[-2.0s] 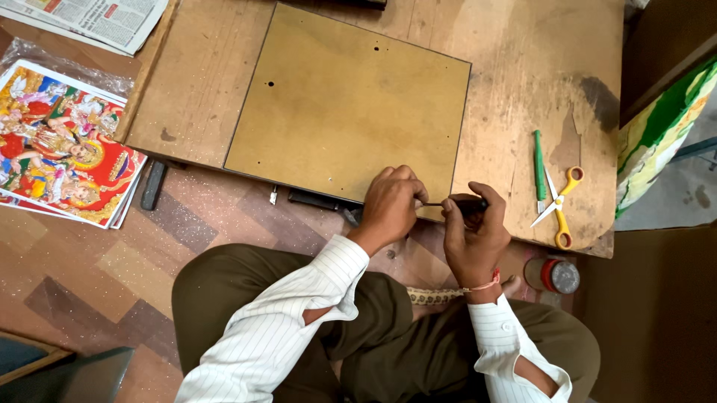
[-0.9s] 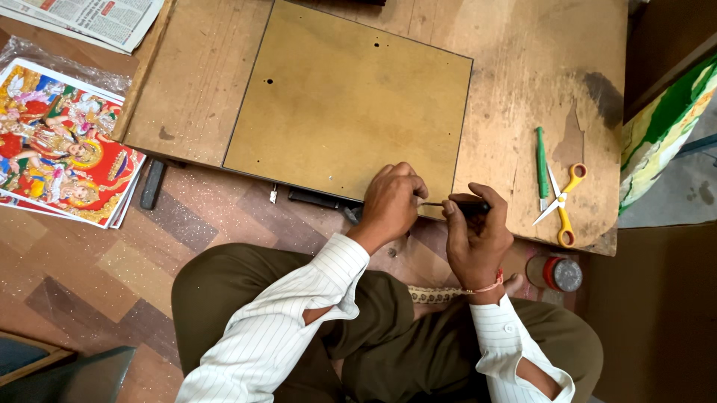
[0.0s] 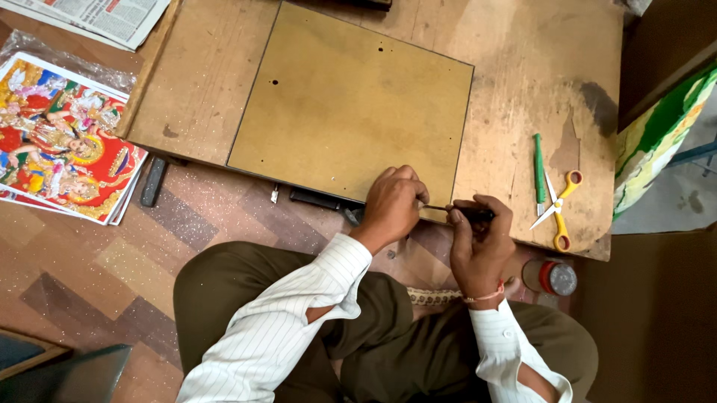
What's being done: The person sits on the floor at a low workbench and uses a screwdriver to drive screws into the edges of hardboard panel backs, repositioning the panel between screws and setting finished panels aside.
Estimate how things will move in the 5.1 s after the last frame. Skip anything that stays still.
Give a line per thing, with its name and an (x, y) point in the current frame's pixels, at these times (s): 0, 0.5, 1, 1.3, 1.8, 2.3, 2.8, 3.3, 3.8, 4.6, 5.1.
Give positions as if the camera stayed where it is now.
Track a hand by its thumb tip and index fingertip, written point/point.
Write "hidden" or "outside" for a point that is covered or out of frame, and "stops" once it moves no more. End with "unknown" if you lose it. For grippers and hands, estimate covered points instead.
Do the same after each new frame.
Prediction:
black-handled screwdriver: (465, 212) (462, 207) (468, 207) (473, 207) (473, 208) (465, 217) (474, 215) (482, 216) (473, 213) stops
left hand: (414, 200)/(423, 202) (415, 202)/(423, 202) (415, 202)/(422, 202) (418, 202)/(424, 203) (419, 202)/(425, 204) (418, 217)/(414, 228) (436, 206)/(435, 219) (443, 207)/(440, 219) stops
right hand: (459, 211)/(479, 195) (454, 206)/(476, 186) (460, 204)/(487, 183) (463, 205)/(484, 199) (459, 203)/(491, 195) (478, 230)/(461, 214) (476, 213)/(480, 219) (488, 213)/(479, 214) (490, 228)/(480, 218) (488, 227)/(474, 220) (486, 230)/(475, 224)

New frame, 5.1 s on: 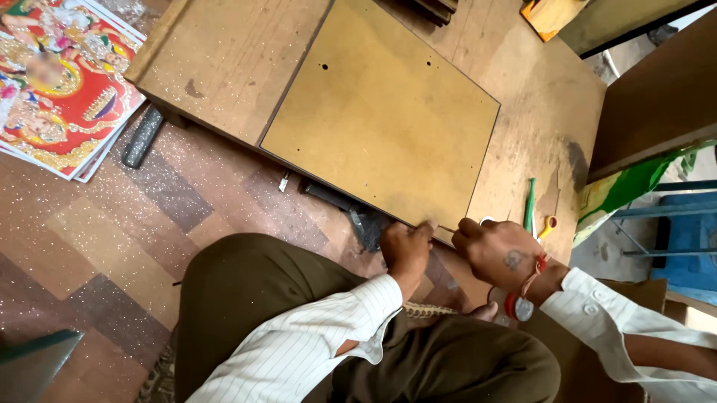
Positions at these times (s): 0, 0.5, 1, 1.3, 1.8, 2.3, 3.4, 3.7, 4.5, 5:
tan hardboard panel with holes: (385, 115) (386, 115) (386, 117) (385, 116) (385, 116) (385, 116) (387, 118) (414, 143) (444, 151) (444, 151)
black-handled screwdriver: (463, 234) (471, 236) (468, 238) (469, 234) (470, 235) (467, 234) (480, 273) (504, 275) (359, 346) hidden
left hand: (432, 224)/(431, 235) (436, 223)/(433, 231) (436, 224)/(432, 237) (436, 223)/(433, 235) (436, 223)/(435, 236) (435, 223)/(434, 236) (315, 161)/(317, 169) (345, 154)/(343, 151) (323, 223)/(331, 213) (324, 230)/(324, 221)
right hand: (473, 254)/(462, 246) (473, 229)/(470, 228) (465, 240)/(460, 232) (470, 237)/(468, 235) (473, 234)/(468, 233) (474, 244)/(466, 238) (457, 261)/(463, 256) (450, 229)/(457, 229) (333, 329)/(334, 318) (302, 340)/(315, 320)

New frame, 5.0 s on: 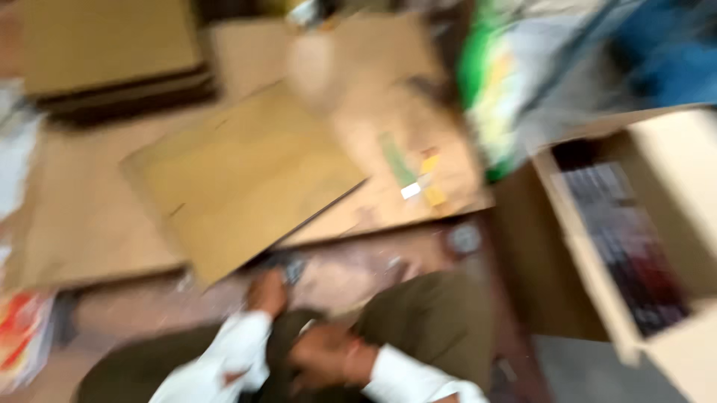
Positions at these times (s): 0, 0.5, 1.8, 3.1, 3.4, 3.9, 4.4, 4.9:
tan hardboard panel with holes: (247, 179) (247, 179) (247, 179) (267, 168) (265, 169) (264, 171) (269, 169) (263, 171)
left hand: (287, 285)/(285, 278) (285, 269)/(277, 260) (235, 247)/(223, 243) (285, 240)/(278, 242) (282, 239)/(278, 246) (280, 239)/(276, 247) (281, 239)/(276, 244) (277, 242)/(269, 245)

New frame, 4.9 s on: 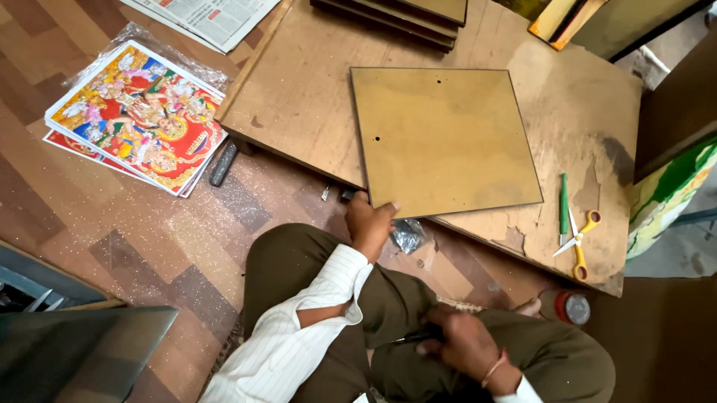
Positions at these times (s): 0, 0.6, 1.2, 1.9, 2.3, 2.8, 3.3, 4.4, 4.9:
black-handled screwdriver: (417, 336) (469, 220) (442, 197) (429, 195) (425, 191) (432, 190) (442, 192) (438, 192) (430, 188)
left hand: (396, 203)/(384, 201) (400, 198)/(388, 199) (403, 199)/(396, 203) (407, 200)/(398, 202) (404, 200)/(392, 200) (416, 197)/(424, 189) (421, 198)/(426, 188) stops
right hand: (420, 338)/(425, 316) (465, 221)/(478, 199) (449, 204)/(473, 175) (438, 198)/(459, 168) (432, 193)/(449, 161) (425, 181)/(442, 178) (436, 175)/(446, 173) (429, 176)/(442, 179) (436, 181)/(432, 166)

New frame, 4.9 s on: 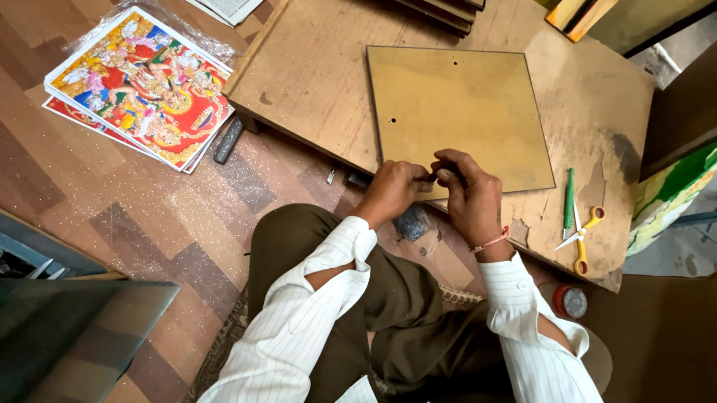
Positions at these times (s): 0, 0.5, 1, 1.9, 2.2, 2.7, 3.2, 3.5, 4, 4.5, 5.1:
tan hardboard panel with holes: (457, 121) (457, 121) (457, 121) (457, 121) (458, 122) (458, 122) (449, 150) (436, 155) (459, 137) (458, 136) (456, 129)
black-handled screwdriver: (440, 174) (443, 165) (442, 168) (443, 172) (443, 175) (479, 175) (465, 233) (493, 229) (496, 255) hidden hidden
left hand: (428, 184)/(430, 175) (425, 180)/(430, 172) (423, 180)/(429, 169) (424, 181)/(427, 172) (389, 178)/(381, 170) (404, 180)/(398, 179) (413, 224)/(411, 220) (428, 237)/(428, 242) (399, 191)/(399, 195) stops
right hand: (443, 169)/(440, 153) (443, 166)/(452, 148) (433, 161)/(448, 155) (442, 164)/(444, 153) (446, 165)/(448, 161) (498, 166)/(494, 169) (450, 209)/(462, 204) (468, 218)/(484, 195) (444, 224)/(453, 206) (440, 234)/(444, 220) (398, 250)/(398, 244)

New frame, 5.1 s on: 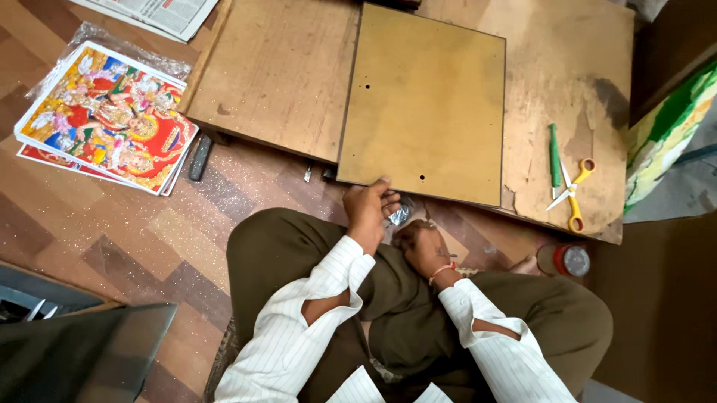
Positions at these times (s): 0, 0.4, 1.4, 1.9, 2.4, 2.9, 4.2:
black-handled screwdriver: hidden hidden hidden (420, 250) (420, 250) (420, 250) (455, 170)
left hand: (387, 174)/(387, 177) (392, 176)/(392, 181) (425, 208)/(428, 214) (416, 187)/(418, 197) (418, 184)/(424, 190) (420, 192)/(418, 206) (408, 183)/(408, 178)
right hand: (393, 236)/(392, 230) (385, 228)/(387, 220) (432, 216)/(433, 209) (441, 194)/(441, 191) (436, 187)/(436, 182) (445, 189)/(444, 180) (457, 173)/(472, 149)

